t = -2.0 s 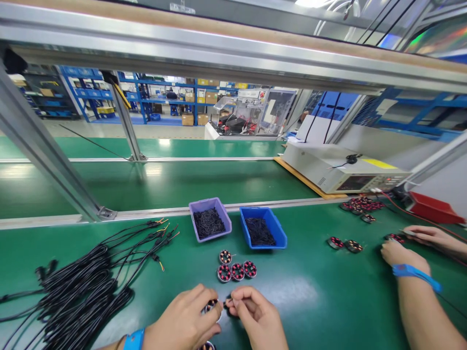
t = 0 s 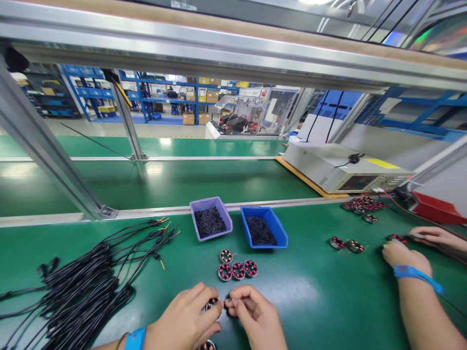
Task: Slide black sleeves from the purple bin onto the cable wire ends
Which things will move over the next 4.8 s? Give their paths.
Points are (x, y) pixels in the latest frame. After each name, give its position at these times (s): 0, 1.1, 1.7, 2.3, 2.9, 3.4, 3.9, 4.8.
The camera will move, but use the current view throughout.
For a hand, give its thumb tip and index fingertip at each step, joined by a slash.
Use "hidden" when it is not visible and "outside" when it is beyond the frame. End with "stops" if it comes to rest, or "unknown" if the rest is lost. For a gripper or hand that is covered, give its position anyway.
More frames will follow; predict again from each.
copper-wound ring stator: (213, 307) (213, 313) (214, 315) (151, 191) stops
red-wound ring stator: (225, 272) (225, 272) (225, 272) (225, 272) (225, 272) (225, 272) (218, 304) (222, 326)
left hand: (213, 319)/(222, 305) (214, 318)/(219, 306) (214, 316)/(217, 305) (217, 327)/(219, 285) (163, 192)/(164, 192) (205, 234)/(207, 227) (214, 304)/(219, 301) (229, 339)/(224, 315)
right hand: (234, 296)/(232, 298) (227, 309)/(218, 299) (228, 305)/(215, 302) (243, 305)/(230, 280) (252, 223)/(255, 222) (264, 211)/(258, 214) (255, 260)/(251, 270) (239, 308)/(230, 315)

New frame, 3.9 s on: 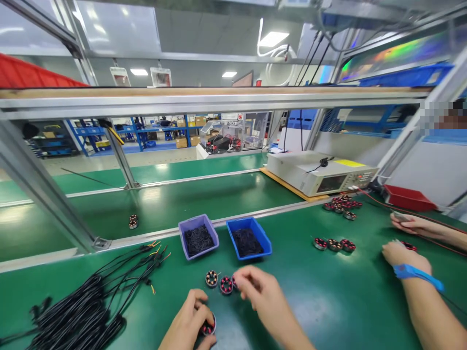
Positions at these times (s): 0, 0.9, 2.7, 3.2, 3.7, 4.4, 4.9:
copper-wound ring stator: (212, 279) (212, 279) (212, 279) (212, 279) (207, 293) (217, 331) (215, 329)
red-wound ring stator: (208, 326) (211, 348) (211, 348) (212, 347) outside stops
left hand: (205, 328)/(209, 322) outside/(214, 337) outside/(215, 338) outside/(216, 341) (205, 300)/(213, 287) (216, 340)/(225, 325) (216, 339)/(224, 324)
right hand: (235, 270)/(234, 282) (224, 322)/(217, 333) unknown

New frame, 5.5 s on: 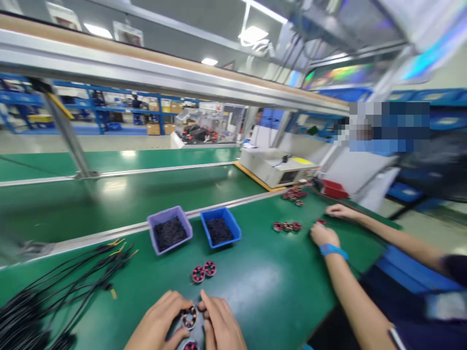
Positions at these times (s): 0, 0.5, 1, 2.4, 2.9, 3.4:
copper-wound ring stator: (189, 317) (190, 320) hidden (74, 219) stops
red-wound ring stator: (198, 275) (198, 275) (198, 275) (190, 307) (192, 315) (192, 315)
right hand: (216, 317)/(199, 292) (213, 314)/(195, 303) (224, 225)/(221, 224) (216, 306)/(202, 295) (207, 293)/(200, 296) (207, 296)/(202, 297)

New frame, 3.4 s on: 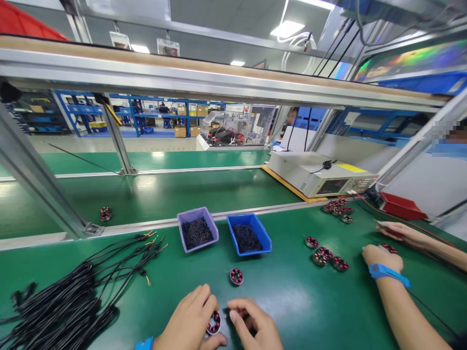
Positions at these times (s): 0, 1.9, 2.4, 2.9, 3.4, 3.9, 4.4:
red-wound ring stator: (236, 277) (236, 277) (236, 277) (236, 277) (228, 298) (228, 307) (228, 308)
left hand: (218, 339)/(215, 311) (211, 320)/(218, 315) (213, 317)/(218, 317) (220, 317)/(220, 302) (225, 303)/(233, 294) (225, 314)/(229, 302) (224, 313)/(229, 301)

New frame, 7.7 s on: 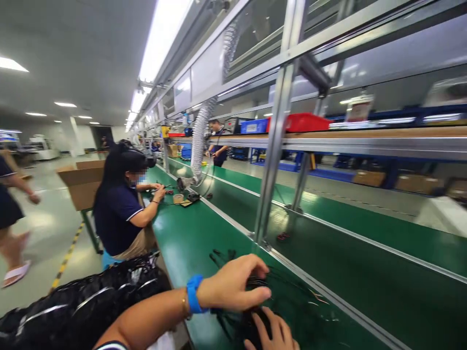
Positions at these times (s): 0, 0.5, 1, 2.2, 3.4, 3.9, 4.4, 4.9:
bundle of black cables: (257, 309) (250, 349) (228, 326) outside outside outside outside outside
left hand: (274, 314)/(272, 285) outside/(274, 338) (240, 344)/(270, 330) outside outside outside outside outside

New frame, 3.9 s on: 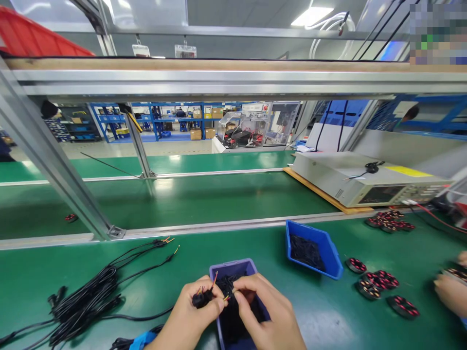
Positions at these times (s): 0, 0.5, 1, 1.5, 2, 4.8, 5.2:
right hand: (241, 288)/(233, 291) (238, 291)/(230, 296) (241, 288)/(231, 283) (242, 290)/(231, 289) (240, 284)/(231, 290) (239, 273)/(235, 272) (237, 285)/(231, 297)

